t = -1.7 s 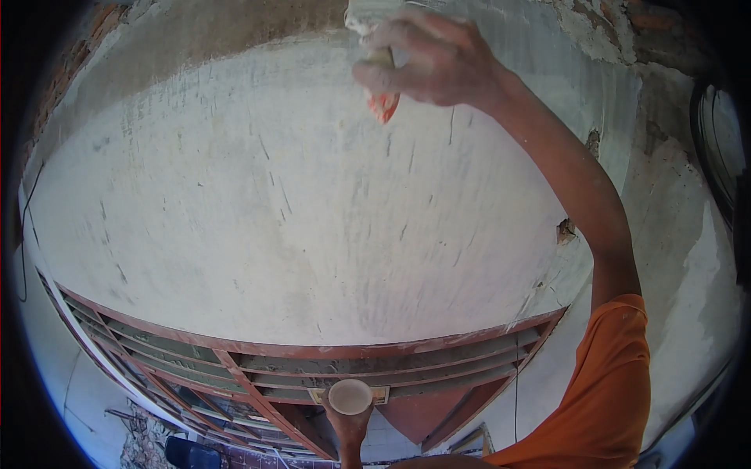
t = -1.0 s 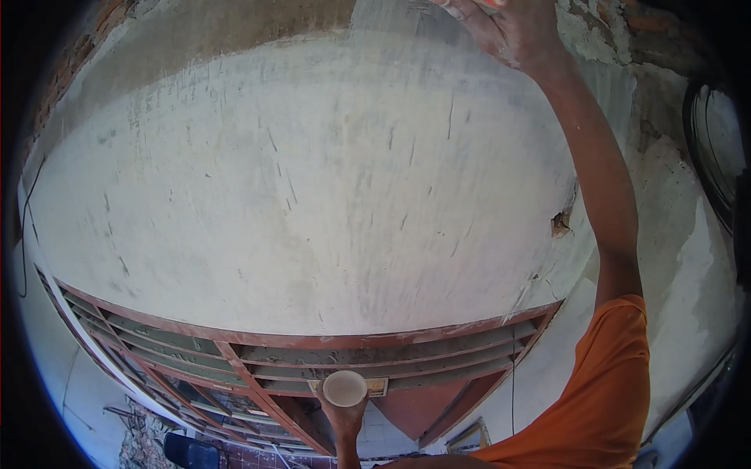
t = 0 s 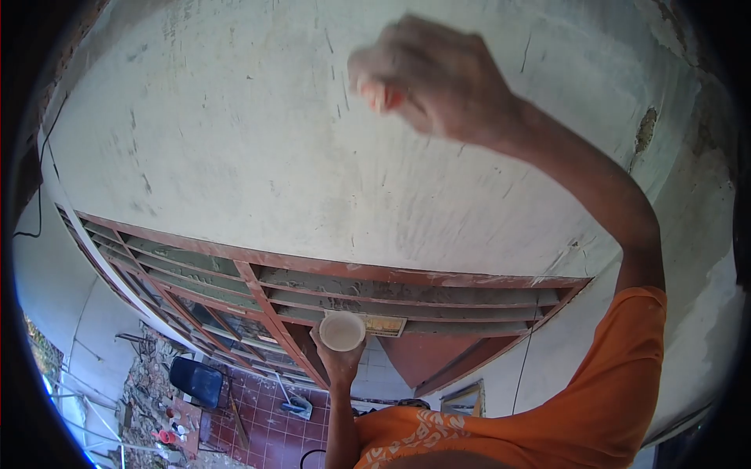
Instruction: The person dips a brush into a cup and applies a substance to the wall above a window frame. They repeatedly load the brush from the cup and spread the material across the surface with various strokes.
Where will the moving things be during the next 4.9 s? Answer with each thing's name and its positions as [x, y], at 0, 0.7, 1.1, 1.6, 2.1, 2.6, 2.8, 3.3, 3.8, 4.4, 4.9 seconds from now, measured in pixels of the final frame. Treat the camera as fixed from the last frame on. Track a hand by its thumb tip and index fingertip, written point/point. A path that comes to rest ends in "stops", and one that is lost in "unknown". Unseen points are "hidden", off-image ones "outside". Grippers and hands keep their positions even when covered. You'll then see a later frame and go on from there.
paintbrush with orange handle: [380, 94] [401, 157] [370, 298] [396, 322] [420, 308] [425, 310] [417, 312] [415, 329] [438, 329] [450, 306] [450, 324]
small white plastic cup: [341, 332] [351, 326] [342, 326] [372, 331] [379, 321] [395, 329] [396, 335] [400, 348] [400, 334] [399, 339] [398, 341]
left hand: [368, 336]/[327, 320] [375, 332]/[338, 314] [368, 333]/[330, 312] [391, 340]/[360, 310] [401, 333]/[367, 301] [413, 340]/[386, 306] [411, 345]/[384, 313] [417, 362]/[389, 324] [421, 352]/[395, 312] [417, 352]/[386, 317] [418, 349]/[384, 324]
right hand: [350, 89]/[361, 83] [383, 208]/[392, 215] [374, 336]/[374, 340] [395, 320]/[403, 313] [456, 287]/[451, 285] [430, 299]/[426, 300] [415, 303]/[412, 310] [417, 339]/[410, 326] [442, 349]/[427, 334] [463, 291]/[467, 289] [456, 327]/[457, 321]

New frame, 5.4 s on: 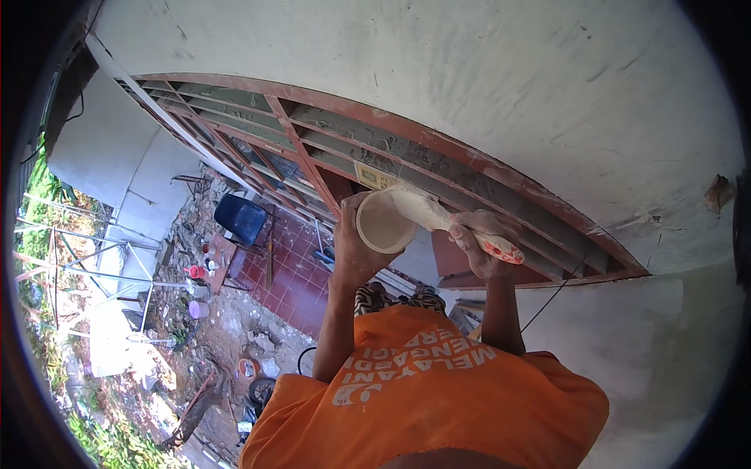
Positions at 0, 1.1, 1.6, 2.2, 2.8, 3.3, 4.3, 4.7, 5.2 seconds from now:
paintbrush with orange handle: [446, 220] [439, 179] [421, 101] hidden [427, 33] [434, 125] outside outside outside
small white plastic cup: [386, 220] [376, 173] [389, 133] [385, 140] [388, 187] [359, 196] stops
left hand: [407, 241]/[374, 195] [402, 194]/[364, 141] [421, 149]/[376, 113] [416, 158]/[373, 118] [406, 206]/[378, 165] [379, 215]/[351, 175] [376, 218]/[346, 180] [378, 218]/[347, 181] [379, 212]/[349, 179]
right hand: [449, 227]/[454, 219] [486, 171]/[475, 174] [416, 115]/[417, 96] outside [413, 42]/[423, 29] [432, 139]/[435, 122] outside unknown

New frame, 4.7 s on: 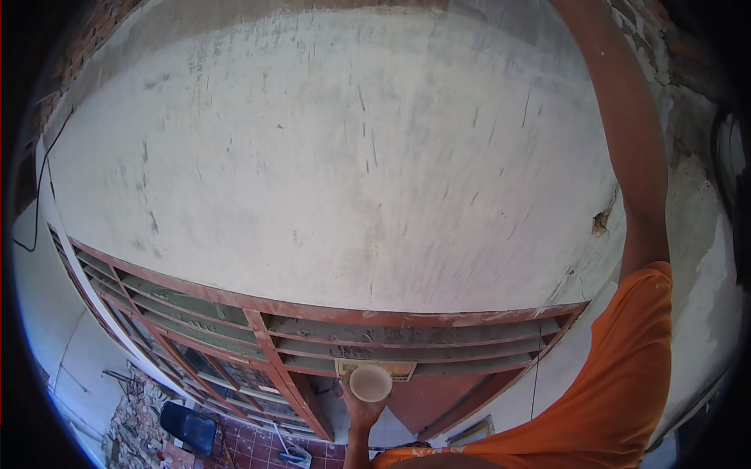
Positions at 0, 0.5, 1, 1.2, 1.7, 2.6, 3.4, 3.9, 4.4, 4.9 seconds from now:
paintbrush with orange handle: [402, 173] [407, 217] [438, 41] [432, 116] [443, 46] outside [381, 164] [359, 92] [356, 65] [352, 34]
small white plastic cup: [370, 383] [369, 380] [368, 381] [365, 381] [369, 384] [362, 386] [356, 386] stops
left hand: [393, 390]/[357, 372] [391, 386]/[357, 371] [390, 387]/[355, 371] [387, 385]/[352, 371] [393, 389]/[356, 374] [386, 391]/[348, 376] [382, 391]/[342, 375] [380, 391]/[342, 376] unknown
right hand: outside [401, 255]/[425, 239] [422, 61]/[432, 58] [428, 140]/[448, 141] [440, 67]/[440, 74] [449, 11]/[446, 6] [369, 192]/[389, 184] [328, 89]/[377, 76] unknown

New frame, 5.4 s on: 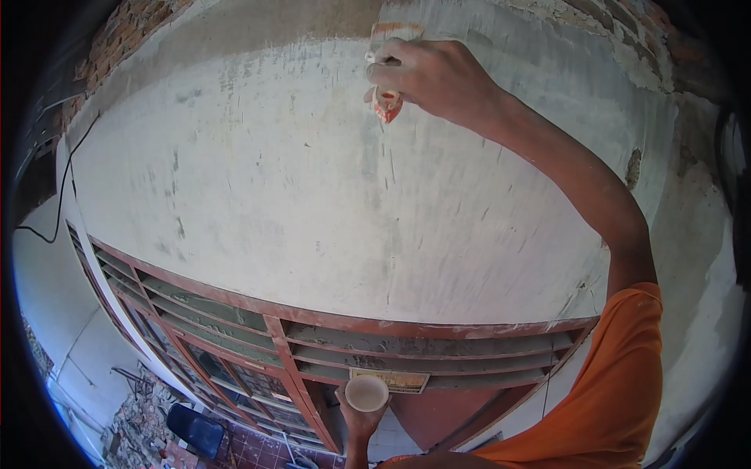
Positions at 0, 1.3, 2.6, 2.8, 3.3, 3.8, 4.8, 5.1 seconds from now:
paintbrush with orange handle: [390, 73] [366, 96] [355, 205] [354, 122] [362, 288] [375, 351] [414, 376] [421, 380]
small white plastic cup: [366, 393] [363, 393] [358, 394] [357, 395] [338, 394] [337, 398] [383, 393] [386, 400]
left hand: [389, 399]/[353, 383] [388, 398]/[350, 382] [383, 399]/[344, 383] [381, 398]/[344, 384] [360, 396]/[325, 384] [358, 401]/[319, 387] [406, 397]/[372, 377] [405, 405]/[374, 382]
right hand: [395, 76]/[390, 73] [366, 104]/[375, 105] [346, 205]/[355, 200] [336, 132]/[358, 137] [358, 309]/[360, 301] [376, 372]/[374, 358] [422, 364]/[421, 364] [419, 378]/[417, 373]

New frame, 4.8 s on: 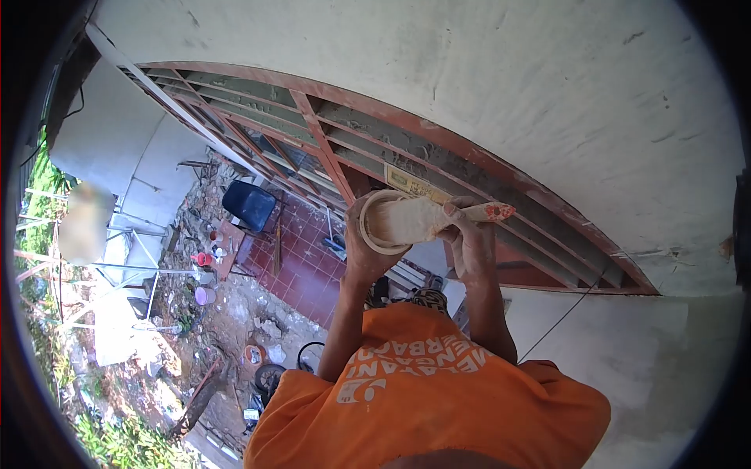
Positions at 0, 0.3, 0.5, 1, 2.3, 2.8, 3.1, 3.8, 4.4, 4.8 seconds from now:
paintbrush with orange handle: [432, 217] [435, 229] [424, 227] [448, 223] [537, 286] [532, 287] [527, 291] [536, 286] [543, 273] [552, 253]
small white plastic cup: [386, 222] [387, 231] [396, 239] [391, 239] [481, 264] [488, 268] [481, 272] [478, 273] [483, 258] [490, 242]
left hand: [414, 236]/[378, 197] [409, 246]/[379, 204] [418, 251]/[390, 211] [417, 255]/[384, 214] [499, 283]/[482, 235] [515, 288]/[488, 243] [501, 295]/[479, 249] [495, 292]/[480, 253] [501, 284]/[482, 230] [516, 276]/[488, 206]
right hand: [450, 206]/[450, 204] [433, 226]/[436, 216] [409, 230]/[409, 221] [453, 216]/[450, 212] [542, 289]/[537, 277] [531, 292]/[532, 278] [526, 292]/[523, 282] [547, 283]/[541, 274] [563, 274]/[551, 265] [580, 259]/[564, 242]

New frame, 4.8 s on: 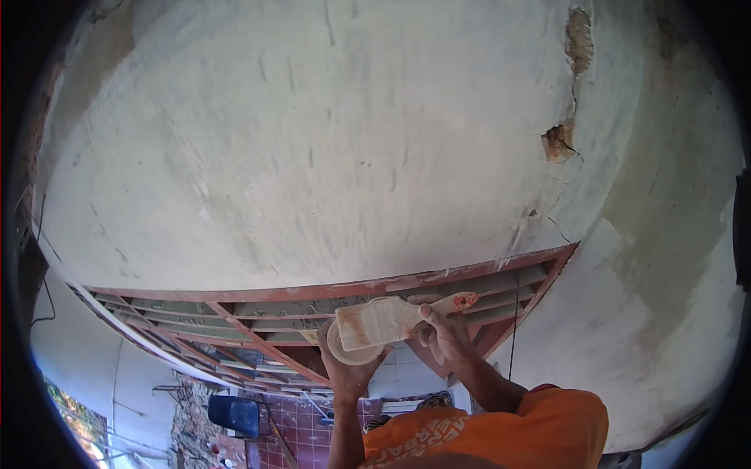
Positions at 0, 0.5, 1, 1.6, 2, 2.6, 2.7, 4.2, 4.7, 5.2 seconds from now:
paintbrush with orange handle: [401, 317] [359, 132] [252, 209] [183, 273] [103, 116] [143, 245] [111, 206] hidden [227, 320] [138, 64]
small white plastic cup: [353, 340] [316, 297] [281, 312] [233, 340] [237, 341] [228, 349] [226, 350] hidden [208, 362] [214, 358]
left hand: [392, 349]/[337, 319] [352, 308]/[297, 279] [313, 311]/[267, 299] [257, 335]/[219, 332] [257, 338]/[221, 336] [248, 345]/[214, 342] [247, 346]/[213, 343] unknown
right hand: [423, 304]/[411, 302] [408, 137]/[403, 122] [95, 44]/[113, 15] [189, 263]/[192, 261] [103, 94]/[106, 87] [139, 234]/[143, 225] [107, 181]/[111, 178] unknown

